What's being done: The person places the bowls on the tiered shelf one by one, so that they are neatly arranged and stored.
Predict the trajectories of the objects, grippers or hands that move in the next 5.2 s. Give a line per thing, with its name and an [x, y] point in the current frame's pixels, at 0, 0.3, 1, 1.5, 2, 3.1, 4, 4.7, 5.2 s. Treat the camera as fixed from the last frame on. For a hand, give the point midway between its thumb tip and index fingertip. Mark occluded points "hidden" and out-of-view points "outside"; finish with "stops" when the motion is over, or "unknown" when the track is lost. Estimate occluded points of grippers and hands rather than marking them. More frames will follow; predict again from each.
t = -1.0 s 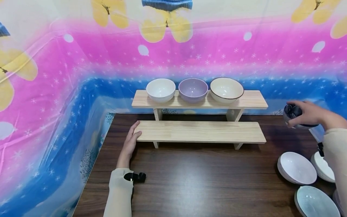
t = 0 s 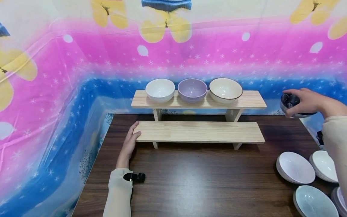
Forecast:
dark blue floral patterned bowl: [297, 105] [295, 102] [282, 94] [270, 91] [263, 90] [258, 92] stops
right hand: [276, 103] [272, 101] [260, 94] [250, 90] [243, 91] [240, 92] [255, 90] [275, 97] [278, 107]

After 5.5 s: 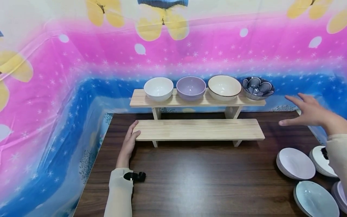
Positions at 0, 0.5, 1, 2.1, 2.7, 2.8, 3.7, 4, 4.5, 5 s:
pale lavender-white bowl: [296, 164] [296, 164] [296, 164] [296, 164] [296, 164] [296, 164] [295, 164] [295, 164] [293, 163] [290, 161]
right hand: [275, 108] [272, 117] [272, 125] [270, 139] [270, 146] [270, 147] [272, 155] [271, 155] [270, 155] [268, 154]

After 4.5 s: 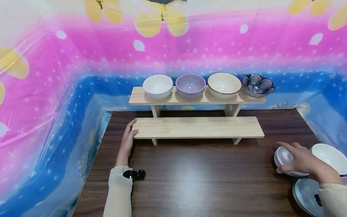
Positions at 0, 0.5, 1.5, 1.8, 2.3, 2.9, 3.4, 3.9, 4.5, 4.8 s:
pale lavender-white bowl: [293, 161] [289, 159] [285, 154] [282, 152] [280, 149] [275, 143] [268, 138] [257, 134] [247, 132] [238, 130]
right hand: [269, 153] [267, 152] [262, 147] [260, 146] [258, 143] [253, 138] [247, 134] [237, 131] [227, 129] [220, 128]

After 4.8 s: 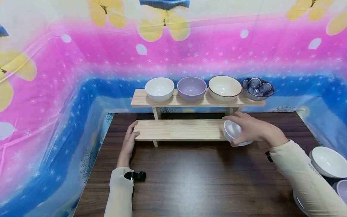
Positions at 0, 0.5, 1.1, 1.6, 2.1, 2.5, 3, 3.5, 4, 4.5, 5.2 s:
pale lavender-white bowl: [239, 132] [228, 130] [216, 128] [205, 126] [196, 125] [190, 125] [180, 126] [171, 126] [166, 125] [164, 125] [161, 125]
right hand: [221, 130] [211, 129] [200, 127] [190, 126] [182, 125] [176, 125] [167, 127] [158, 127] [153, 127] [151, 126] [148, 127]

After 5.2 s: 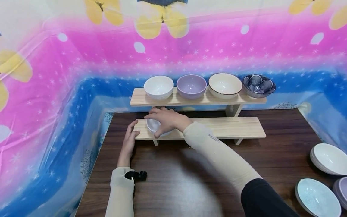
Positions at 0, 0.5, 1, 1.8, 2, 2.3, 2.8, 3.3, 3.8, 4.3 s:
right hand: [148, 126] [146, 127] [152, 127] [190, 126] [200, 125] [215, 126] [233, 132] [248, 138] [255, 145] [264, 152]

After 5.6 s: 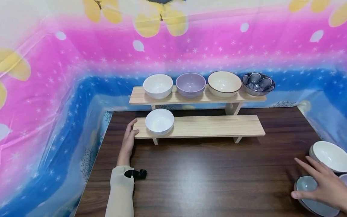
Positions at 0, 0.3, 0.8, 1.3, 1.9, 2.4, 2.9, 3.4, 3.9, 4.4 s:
light blue bowl: [316, 195] [316, 195] [316, 195] [316, 195] [315, 197] [312, 193] [297, 178] [291, 174] [291, 166] [279, 160]
right hand: [285, 168] [288, 172] [292, 178] [291, 184] [290, 186] [286, 181] [278, 170] [271, 164] [266, 157] [254, 150]

